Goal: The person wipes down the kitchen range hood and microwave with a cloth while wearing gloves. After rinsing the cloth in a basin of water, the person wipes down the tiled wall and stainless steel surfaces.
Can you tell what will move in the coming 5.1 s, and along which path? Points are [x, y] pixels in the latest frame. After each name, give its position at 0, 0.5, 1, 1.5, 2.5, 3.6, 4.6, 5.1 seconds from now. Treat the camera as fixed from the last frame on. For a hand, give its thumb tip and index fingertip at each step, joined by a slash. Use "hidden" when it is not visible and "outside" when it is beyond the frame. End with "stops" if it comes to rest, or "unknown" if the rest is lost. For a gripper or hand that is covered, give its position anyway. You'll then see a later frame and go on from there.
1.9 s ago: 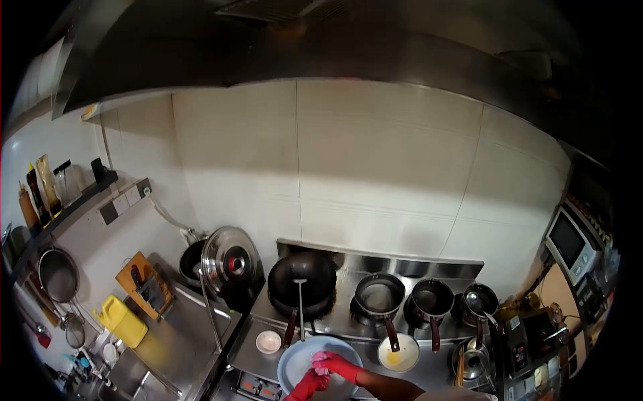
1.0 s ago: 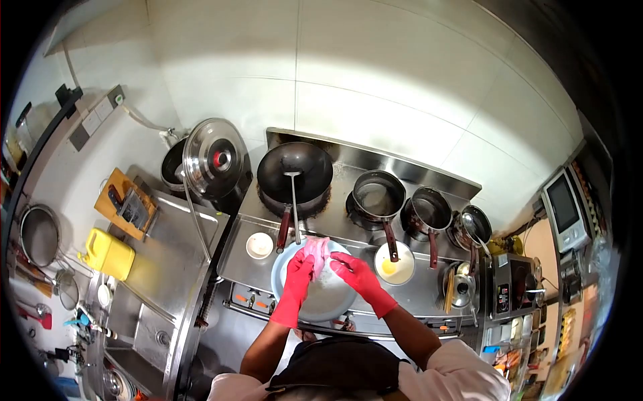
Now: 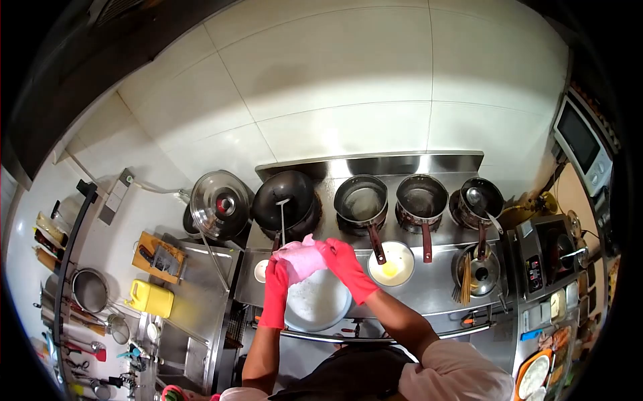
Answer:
pink cloth: [300, 261] [305, 277] [280, 285] [283, 281] [461, 315] [511, 365] outside outside
left hand: [280, 260]/[283, 251] [297, 284]/[291, 271] [282, 282]/[287, 268] [298, 272]/[298, 262] [413, 292]/[439, 297] [497, 373]/[511, 362] outside [462, 394]/[469, 392]
right hand: [321, 245]/[327, 251] [311, 272]/[305, 284] [286, 294]/[286, 284] [288, 273]/[289, 262] [477, 315]/[469, 298] [498, 374]/[508, 374] outside outside/[492, 399]

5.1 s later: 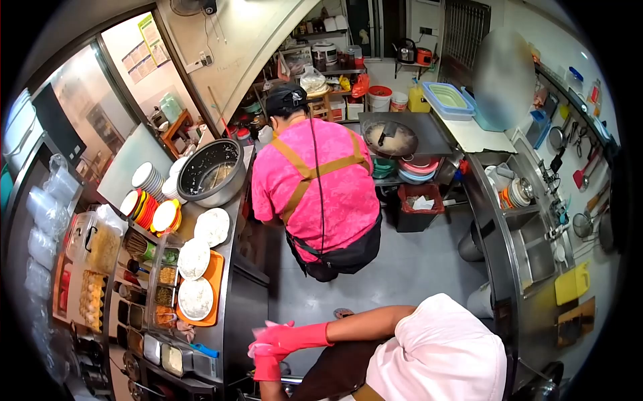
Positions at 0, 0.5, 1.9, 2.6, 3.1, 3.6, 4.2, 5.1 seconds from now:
pink cloth: [265, 336] [274, 338] [316, 317] [391, 277] [444, 239] [446, 238] [398, 304] [393, 300]
left hand: [286, 341]/[276, 335] [273, 326]/[267, 315] [310, 312]/[312, 304] [396, 267]/[388, 262] [444, 233]/[438, 229] [448, 236]/[439, 234] [397, 304]/[384, 303] [391, 302]/[383, 298]
right hand: [257, 351]/[255, 348] [259, 316]/[263, 332] [317, 306]/[314, 319] [489, 228]/[484, 230] [556, 233]/[558, 237] [537, 229]/[538, 232] [432, 221]/[424, 221] [437, 223]/[431, 223]

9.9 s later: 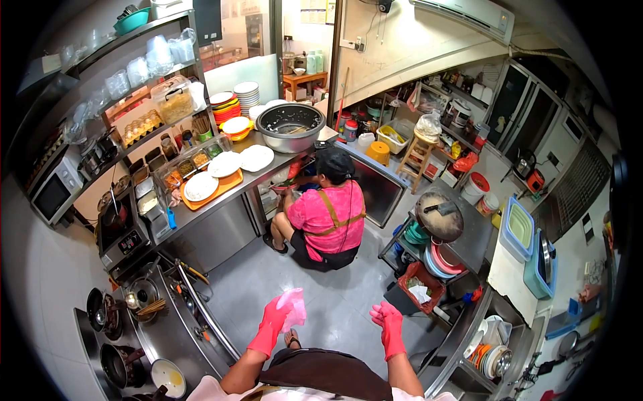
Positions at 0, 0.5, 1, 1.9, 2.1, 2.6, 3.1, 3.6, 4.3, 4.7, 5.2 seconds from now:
pink cloth: [292, 307] [293, 307] [292, 306] [294, 306] [297, 307] [300, 305] [294, 307] [281, 306] [238, 312] [238, 321] [221, 300]
left hand: [292, 305]/[289, 297] [291, 304]/[289, 297] [291, 304]/[290, 297] [291, 303]/[294, 297] [293, 303]/[294, 298] [297, 301]/[297, 296] [290, 303]/[293, 296] [278, 303]/[278, 298] [230, 311]/[225, 306] [229, 320]/[216, 317] [207, 297]/[208, 294]
right hand: [385, 305]/[382, 303] [384, 304]/[381, 302] [383, 304]/[381, 301] [376, 303]/[374, 299] [376, 302]/[374, 299] [380, 304]/[377, 300] [379, 304]/[377, 300] [372, 308]/[371, 304] [299, 322]/[285, 316] [267, 321]/[256, 316] [252, 297]/[246, 295]

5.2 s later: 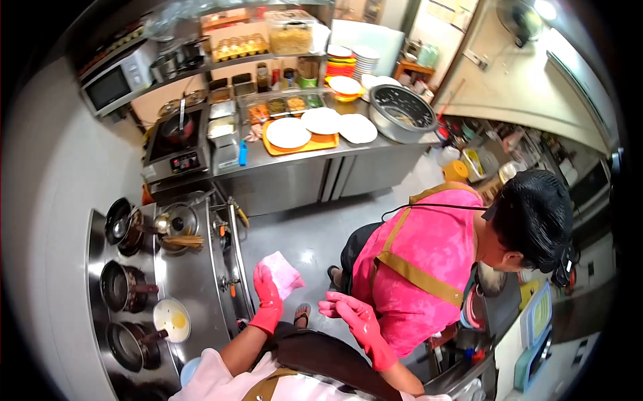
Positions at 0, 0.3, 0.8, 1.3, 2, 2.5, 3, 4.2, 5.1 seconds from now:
pink cloth: [280, 275] [289, 254] [390, 235] [431, 178] [485, 167] [509, 164] [508, 149] [503, 124] [476, 107]
left hand: [266, 267]/[266, 262] [280, 248]/[276, 241] [388, 236]/[399, 228] [424, 185]/[435, 185] [484, 158]/[489, 160] [475, 146]/[475, 145] [456, 157]/[455, 159] [459, 150]/[457, 152] [463, 157]/[459, 160]
right hand: [340, 304]/[329, 295] [355, 288]/[344, 281] [404, 234]/[382, 227] [435, 175]/[430, 167] [485, 174]/[479, 173] [514, 166]/[511, 166] [512, 149]/[509, 150] [506, 123]/[503, 124] [478, 105]/[475, 106]

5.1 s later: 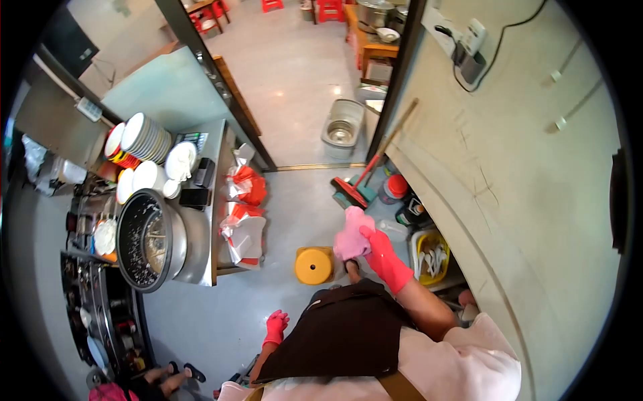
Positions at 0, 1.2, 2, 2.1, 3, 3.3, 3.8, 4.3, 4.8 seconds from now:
pink cloth: [353, 235] [254, 288] [185, 334] [183, 334] [136, 359] [132, 360] [111, 342] [103, 317] [93, 311]
left hand: [283, 312]/[281, 309] [307, 349]/[304, 346] [273, 368]/[273, 367] [268, 365]/[268, 365] [204, 382]/[205, 380] [207, 381]/[210, 379] [171, 378]/[172, 379] [153, 368]/[156, 367] [136, 355]/[138, 354]
right hand: [364, 230]/[357, 226] [250, 280]/[248, 277] [180, 329]/[185, 331] [178, 330]/[185, 331] [131, 356]/[136, 355] [127, 357]/[131, 356] [107, 339]/[111, 339] [101, 315]/[103, 314] [90, 308]/[94, 308]

